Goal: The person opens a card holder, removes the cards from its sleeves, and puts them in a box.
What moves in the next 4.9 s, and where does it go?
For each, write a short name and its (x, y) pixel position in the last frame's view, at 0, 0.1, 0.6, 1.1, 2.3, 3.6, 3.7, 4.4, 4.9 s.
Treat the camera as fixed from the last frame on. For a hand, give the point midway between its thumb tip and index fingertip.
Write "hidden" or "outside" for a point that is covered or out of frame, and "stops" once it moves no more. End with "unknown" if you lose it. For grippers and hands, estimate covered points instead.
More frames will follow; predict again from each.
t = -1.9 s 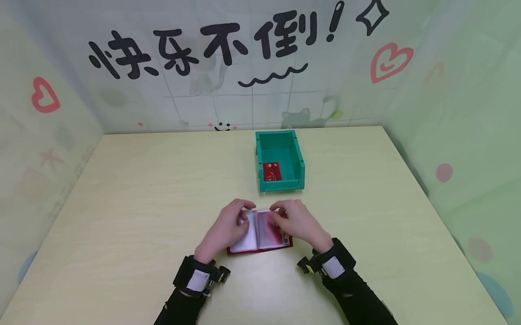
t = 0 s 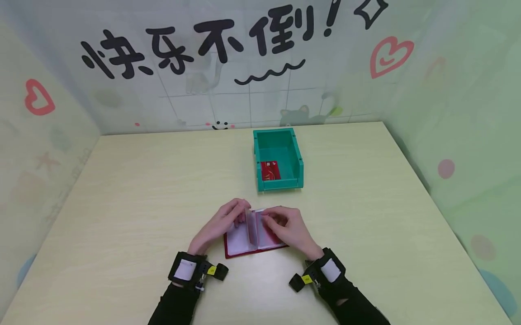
red VIP card: (252, 227) (248, 229) (241, 230) (243, 232) (246, 231) (264, 220) (266, 215) (277, 180) (273, 162)
left hand: (245, 205) (246, 207) (234, 225) (234, 230) (235, 227) stops
right hand: (259, 215) (256, 217) (249, 221) (247, 217) (252, 228) (266, 212) (268, 206) (279, 171) (274, 153)

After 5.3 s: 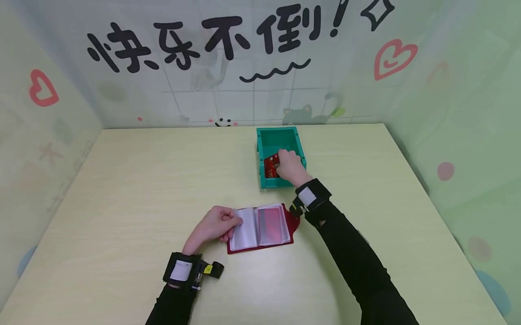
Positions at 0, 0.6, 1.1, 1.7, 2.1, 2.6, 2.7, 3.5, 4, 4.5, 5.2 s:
red VIP card: (270, 224) (270, 224) (270, 224) (270, 224) (270, 224) (270, 223) (269, 224) (246, 226) stops
left hand: (237, 223) (237, 222) (235, 219) (255, 213) (257, 211) (257, 211) (256, 211) (243, 216) (238, 227) stops
right hand: (273, 162) (271, 170) (262, 211) (270, 206) (271, 206) (272, 206) (274, 204) (254, 221) stops

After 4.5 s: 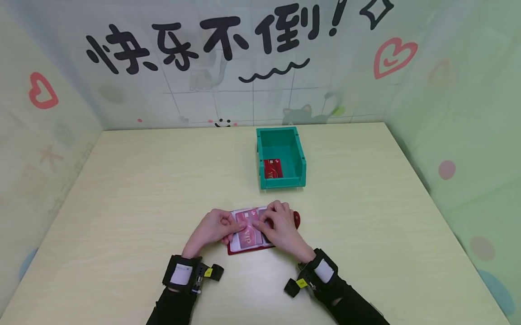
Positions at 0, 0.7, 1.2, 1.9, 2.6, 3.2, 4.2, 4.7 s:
red VIP card: (248, 228) (249, 228) (252, 226) (275, 206) (280, 167) (272, 165) (269, 170) (271, 170)
left hand: (238, 226) (237, 225) (237, 223) (236, 224) (236, 223) (236, 223) (235, 224) (236, 214)
right hand: (254, 223) (254, 223) (256, 221) (275, 200) (281, 163) (273, 162) (271, 169) (269, 165)

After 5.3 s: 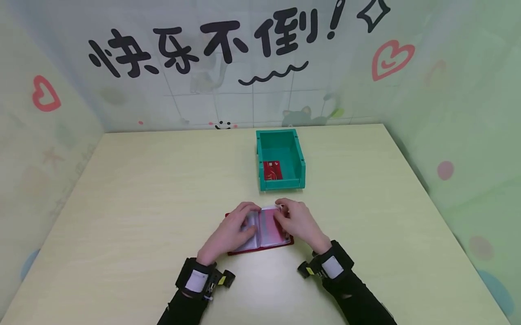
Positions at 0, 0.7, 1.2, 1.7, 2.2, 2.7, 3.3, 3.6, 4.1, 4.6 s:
red VIP card: (270, 226) (271, 225) (272, 226) (271, 226) (266, 224) (257, 226) (250, 228) (250, 227) (254, 227) (258, 227)
left hand: (255, 216) (254, 214) (254, 213) (254, 213) (255, 216) (250, 216) (239, 227) stops
right hand: (269, 209) (271, 207) (272, 207) (272, 206) (267, 204) (256, 215) (254, 220) (255, 226) (257, 224) (261, 222)

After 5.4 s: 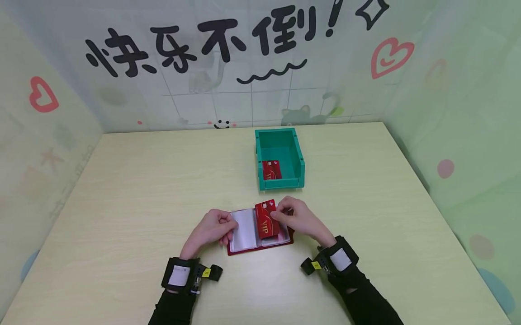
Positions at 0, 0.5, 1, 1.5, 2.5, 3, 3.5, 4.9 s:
red VIP card: (267, 219) (275, 193) (278, 170) (273, 160) (266, 171) (265, 170) (270, 170) (270, 170)
left hand: (233, 226) (232, 226) (233, 226) (233, 226) (233, 226) (233, 224) (231, 218) (256, 226)
right hand: (270, 213) (277, 191) (279, 169) (274, 159) (268, 169) (264, 174) (266, 210) (273, 208)

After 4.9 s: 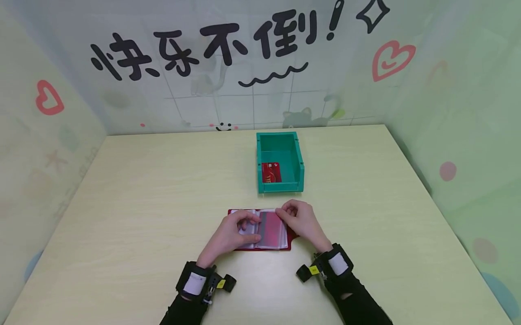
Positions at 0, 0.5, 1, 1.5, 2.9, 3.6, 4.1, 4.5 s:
red VIP card: (269, 229) (270, 227) (265, 224) (260, 223) (252, 228) (252, 229) (258, 227) (263, 226)
left hand: (257, 228) (257, 224) (260, 225) (257, 223) (243, 230) (239, 229) (238, 227) (235, 217)
right hand: (274, 210) (275, 207) (264, 212) (259, 213) (257, 220) (258, 223) (263, 221) (267, 219)

